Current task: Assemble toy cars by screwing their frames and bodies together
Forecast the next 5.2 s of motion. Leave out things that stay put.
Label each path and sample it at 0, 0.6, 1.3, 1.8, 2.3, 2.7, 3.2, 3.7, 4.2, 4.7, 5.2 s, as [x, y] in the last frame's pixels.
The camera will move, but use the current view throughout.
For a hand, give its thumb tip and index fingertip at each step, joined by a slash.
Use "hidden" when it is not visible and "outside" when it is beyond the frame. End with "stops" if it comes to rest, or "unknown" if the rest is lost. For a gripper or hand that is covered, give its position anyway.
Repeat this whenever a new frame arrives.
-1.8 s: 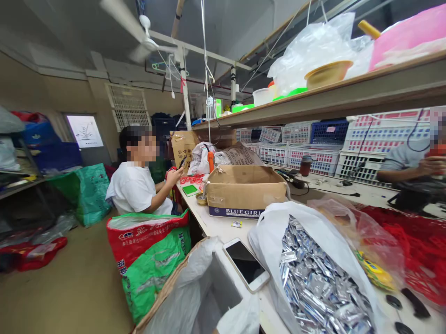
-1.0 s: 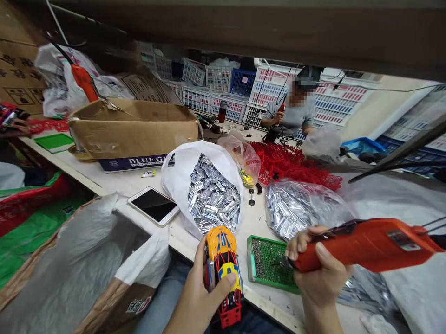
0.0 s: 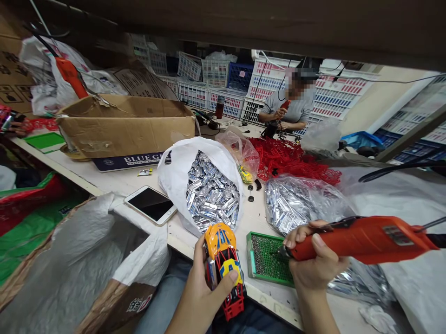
orange electric screwdriver: [362, 241] [368, 245] [333, 283] [310, 273] [309, 241] [302, 242] [297, 241] [294, 240] [293, 238] [283, 231] [282, 232]
right hand: [311, 235]/[312, 226] [324, 241]/[324, 229] [327, 284]/[311, 254] [308, 273]/[295, 249] [306, 239]/[295, 222] [301, 244]/[289, 226] [294, 242]/[285, 224] [292, 239]/[284, 222] [291, 235]/[283, 219] [279, 233]/[272, 219] [281, 231]/[275, 218]

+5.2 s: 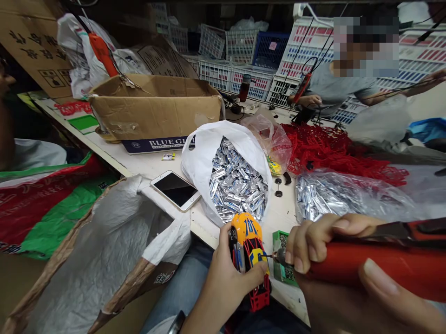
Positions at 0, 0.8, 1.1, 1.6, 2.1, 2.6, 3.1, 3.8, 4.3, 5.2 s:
orange electric screwdriver: [369, 259] [428, 271] [435, 264] [433, 258] outside [426, 327] [445, 327] outside outside outside
left hand: [263, 265]/[238, 226] [264, 261]/[240, 226] [263, 258]/[238, 225] [262, 258]/[237, 225] [261, 256]/[237, 226] [261, 259]/[236, 225] [260, 255]/[235, 225] [260, 254]/[237, 226] [260, 254]/[236, 226] [254, 242]/[237, 224]
right hand: [370, 259]/[350, 235] [410, 266]/[400, 241] [380, 257]/[377, 235] [364, 248]/[360, 234] unknown

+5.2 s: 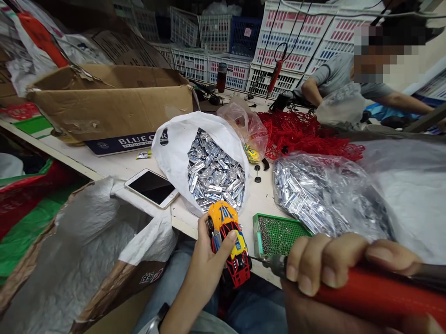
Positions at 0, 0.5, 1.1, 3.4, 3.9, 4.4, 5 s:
orange and yellow toy car body: [229, 238] [229, 238] [228, 238] hidden hidden [175, 212] [183, 207]
orange electric screwdriver: [373, 295] [345, 281] [343, 273] hidden hidden hidden hidden
black toy car chassis: hidden hidden hidden hidden [114, 200] outside outside
right hand: [429, 320]/[382, 266] [343, 279]/[324, 249] [348, 269]/[323, 238] unknown

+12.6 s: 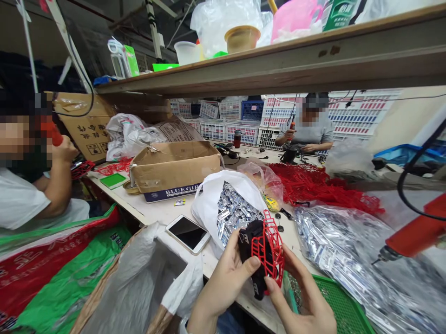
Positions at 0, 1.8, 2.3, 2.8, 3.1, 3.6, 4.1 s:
black toy car chassis: [252, 255] [267, 242] [238, 241] [214, 238] [194, 236] [195, 234] [195, 239]
red plastic cage frame: [270, 252] [266, 253] [234, 248] [210, 248] [190, 243] [192, 244] [196, 250]
left hand: [258, 255]/[244, 224] [269, 285]/[246, 231] [244, 264]/[231, 223] [203, 231]/[197, 216] [186, 226]/[180, 220] [183, 224]/[184, 222] [176, 227]/[194, 222]

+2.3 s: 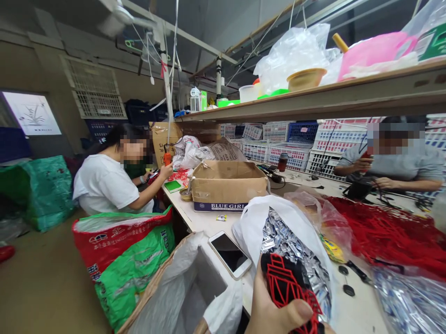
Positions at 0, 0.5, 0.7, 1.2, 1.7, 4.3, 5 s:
black toy car chassis: [293, 283] [259, 269] [238, 258] [238, 257] [238, 262] [281, 288] [281, 288]
red plastic cage frame: [287, 289] [254, 278] [234, 265] [234, 266] [237, 275] [276, 286] [279, 295]
left hand: [305, 313]/[280, 257] [252, 256]/[242, 238] [233, 245]/[225, 237] [229, 242]/[227, 240] [221, 243]/[237, 243] [293, 278]/[276, 250] [266, 257]/[270, 248]

